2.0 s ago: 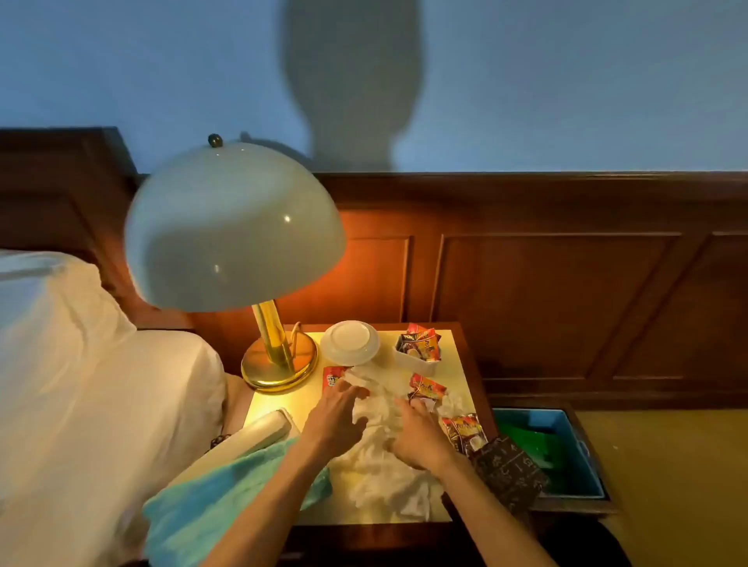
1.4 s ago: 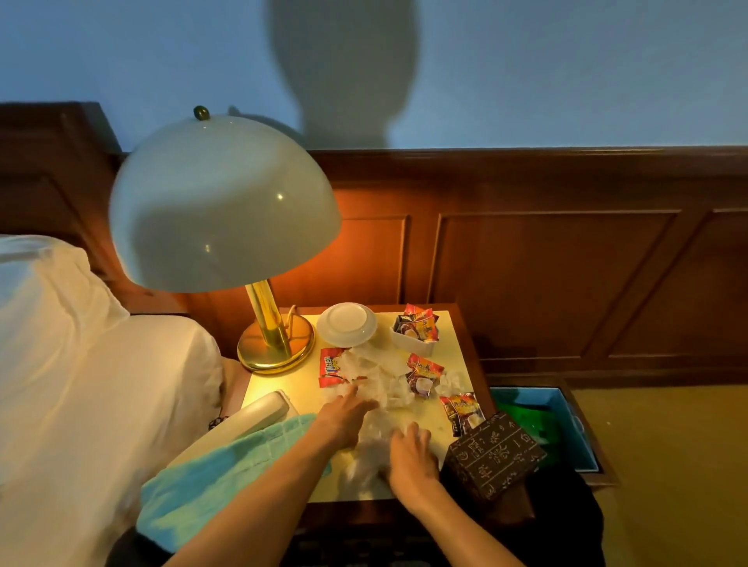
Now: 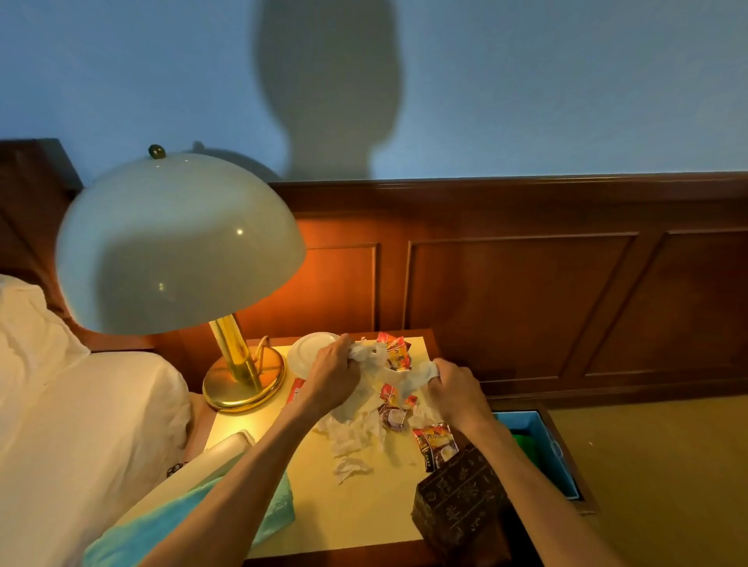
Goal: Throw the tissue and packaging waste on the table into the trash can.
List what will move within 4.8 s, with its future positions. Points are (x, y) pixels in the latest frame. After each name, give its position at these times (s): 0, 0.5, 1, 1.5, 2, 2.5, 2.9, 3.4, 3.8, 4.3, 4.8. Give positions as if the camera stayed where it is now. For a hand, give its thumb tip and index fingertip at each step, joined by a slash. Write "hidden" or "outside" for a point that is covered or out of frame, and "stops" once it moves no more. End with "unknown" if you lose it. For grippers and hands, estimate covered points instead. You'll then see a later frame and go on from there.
bunch of crumpled white tissues: (376, 374) (510, 398) (518, 443) (509, 455) stops
crumpled white tissue: (353, 433) (353, 433) (353, 433) (353, 433) (353, 433) (353, 433) (353, 433) (355, 406) (351, 425) (339, 406) (328, 411)
small white tissue scrap: (425, 412) (425, 412) (425, 412) (425, 412) (425, 412) (417, 417) (413, 422) (377, 423) (378, 421) (374, 428) (367, 420)
red snack wrapper: (297, 390) (297, 390) (297, 390) (297, 390) (297, 390) (297, 390) (297, 390) (297, 390) (297, 390) (296, 411) (294, 407)
left hand: (355, 352)/(359, 345) (504, 377)/(500, 373) (521, 428)/(512, 414) (531, 428)/(519, 418) (423, 365)/(423, 360) (358, 462)/(356, 408) (353, 465)/(353, 444) (352, 430)/(357, 414) (340, 429)/(351, 425) (340, 410)/(343, 401) (333, 422)/(323, 399)
right hand: (427, 371)/(422, 379) (553, 416)/(548, 409) (546, 454)/(548, 446) (554, 441)/(546, 427) (439, 374)/(432, 358) (416, 418)/(421, 409) (424, 405)/(422, 406) (383, 442)/(390, 430) (393, 432)/(391, 431) (391, 432)/(389, 422) (353, 431)/(381, 410)

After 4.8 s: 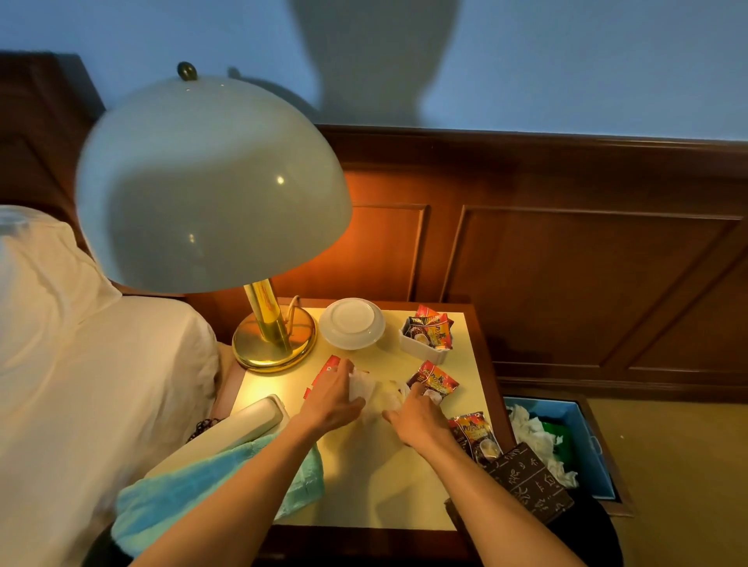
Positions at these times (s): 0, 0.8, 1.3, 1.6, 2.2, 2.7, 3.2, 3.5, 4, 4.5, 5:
crumpled white tissue: (360, 385) (357, 387) (348, 376) (349, 379) (389, 331) (554, 348) (568, 403) (564, 419) (538, 438) (538, 438) hidden
small white tissue scrap: (400, 397) hidden hidden hidden (436, 357) (601, 389) (597, 439) (589, 439) hidden hidden hidden
red snack wrapper: (324, 374) (344, 372) (345, 364) (346, 365) (390, 312) (560, 337) (564, 394) (553, 421) (535, 467) (535, 467) hidden
left hand: (365, 397)/(355, 372) (353, 393)/(350, 385) (339, 386)/(341, 380) (342, 389)/(342, 381) (389, 338)/(385, 330) (562, 355)/(557, 355) (572, 405)/(563, 397) (572, 423)/(559, 402) (574, 430)/(559, 412) (585, 373)/(580, 369) (436, 336)/(438, 336)
right hand: (386, 408)/(416, 390) (406, 426)/(409, 411) (393, 398)/(406, 415) (370, 417)/(390, 409) (440, 358)/(437, 375) (599, 391)/(588, 412) (601, 441)/(593, 450) (591, 444)/(590, 447) (594, 443)/(582, 435) (593, 400)/(577, 390) (483, 362)/(473, 349)

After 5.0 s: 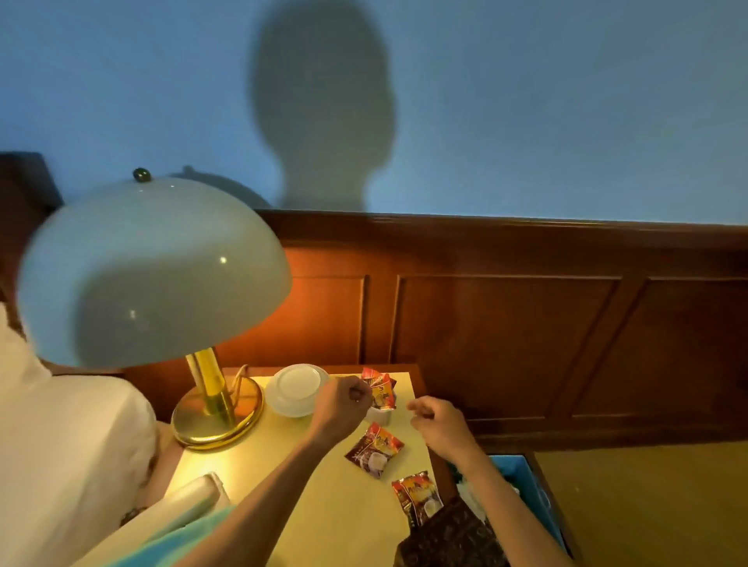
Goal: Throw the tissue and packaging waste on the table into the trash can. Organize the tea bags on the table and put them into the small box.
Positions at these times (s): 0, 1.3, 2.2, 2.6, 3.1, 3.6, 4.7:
small white box: (379, 409) (366, 405) (320, 488) stops
bunch of red tea bags: (380, 388) (371, 390) (326, 462) stops
left hand: (371, 395)/(373, 396) (339, 409)/(345, 399) (288, 496)/(292, 487) (290, 494)/(290, 487) (296, 484)/(295, 473) (289, 462)/(288, 451) (301, 446)/(306, 440)
right hand: (416, 417)/(407, 406) (370, 415)/(388, 392) (326, 507)/(343, 465) (335, 502)/(352, 454) (344, 498)/(356, 464) (353, 475)/(359, 450) (345, 452)/(341, 449)

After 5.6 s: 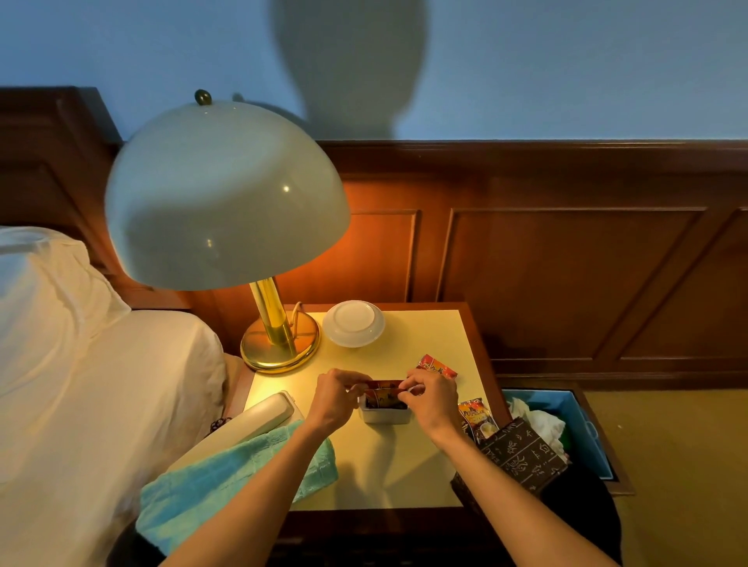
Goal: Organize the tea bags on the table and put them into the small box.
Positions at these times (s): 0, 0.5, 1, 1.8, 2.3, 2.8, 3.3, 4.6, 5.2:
red and brown tea bag: (436, 368) (436, 368) (424, 373) (421, 358) (394, 373) (389, 385) stops
left hand: (358, 385)/(366, 380) (368, 394)/(372, 382) (364, 394)/(368, 385) (363, 395)/(370, 388) (365, 397)/(373, 391) (366, 398)/(372, 392) (368, 400)/(372, 391) (359, 393)/(361, 380) (373, 403)/(371, 384)
right hand: (401, 391)/(401, 388) (403, 390)/(399, 386) (430, 385)/(440, 367) (429, 355)/(431, 351) (410, 365)/(403, 363) (409, 381)/(396, 373) (407, 378)/(397, 378) (408, 394)/(404, 381) (423, 392)/(411, 376)

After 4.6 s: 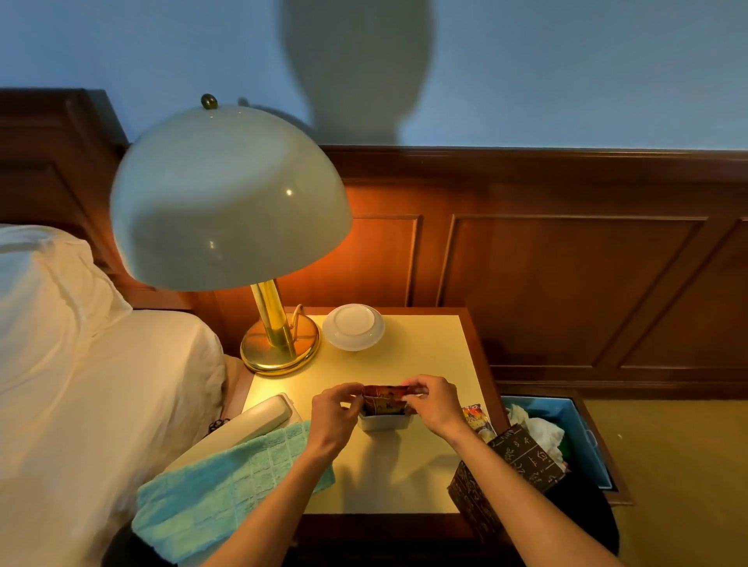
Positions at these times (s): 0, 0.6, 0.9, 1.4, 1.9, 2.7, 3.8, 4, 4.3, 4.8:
red and brown tea bag: (477, 421) (477, 421) (464, 438) (449, 422) (390, 374) (388, 386) stops
left hand: (358, 396)/(360, 384) (372, 407)/(369, 388) (367, 406)/(368, 388) (364, 407)/(368, 392) (363, 407)/(371, 394) (370, 388)/(374, 385) (363, 412)/(362, 390) (372, 419)/(379, 398) (374, 420)/(372, 390) (375, 421)/(376, 388)
right hand: (407, 398)/(403, 386) (421, 397)/(410, 380) (456, 434)/(469, 404) (450, 405)/(457, 400) (404, 371)/(398, 372) (409, 376)/(397, 375) (404, 414)/(420, 382) (404, 422)/(405, 396) (400, 422)/(413, 379) (402, 420)/(401, 388)

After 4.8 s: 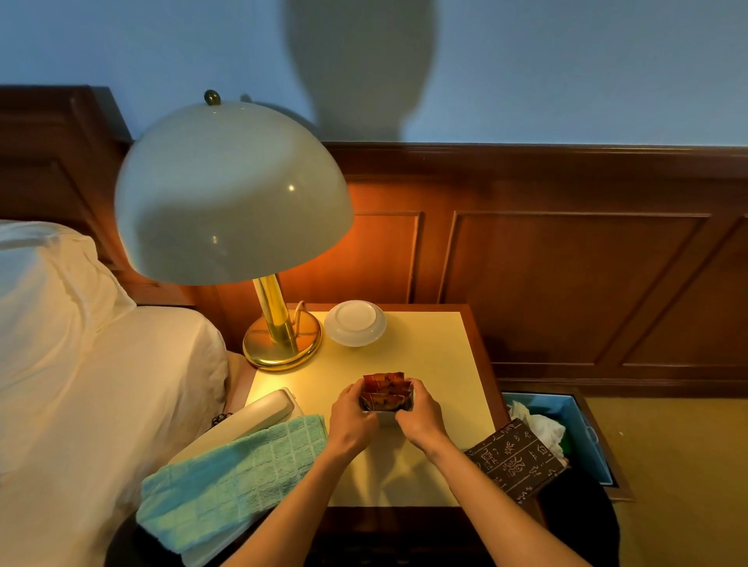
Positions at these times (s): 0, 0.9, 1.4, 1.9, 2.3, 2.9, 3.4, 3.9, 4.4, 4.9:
small white box: (386, 406) (440, 376) (459, 345) (460, 316) (459, 313) (460, 314) (462, 326) stops
bunch of red tea bags: (386, 395) (439, 364) (457, 333) (459, 306) (459, 302) (460, 304) (462, 310) stops
dark brown patterned tissue box: (514, 465) (514, 465) (514, 465) (514, 465) (514, 465) (514, 465) (514, 465) (495, 474) (451, 404) (445, 388)
left hand: (376, 415)/(377, 383) (390, 397)/(385, 374) (395, 379)/(382, 357) (396, 378)/(383, 357) (395, 378)/(383, 356) (396, 378)/(384, 356) (397, 404)/(387, 378) (394, 421)/(387, 391) stops
right hand: (403, 415)/(402, 383) (424, 385)/(463, 375) (443, 348)/(470, 355) (444, 318)/(466, 329) (445, 315)/(467, 325) (443, 319)/(478, 326) (424, 401)/(469, 378) (448, 454)/(483, 415) (422, 395)/(465, 369) (413, 385)/(461, 365)

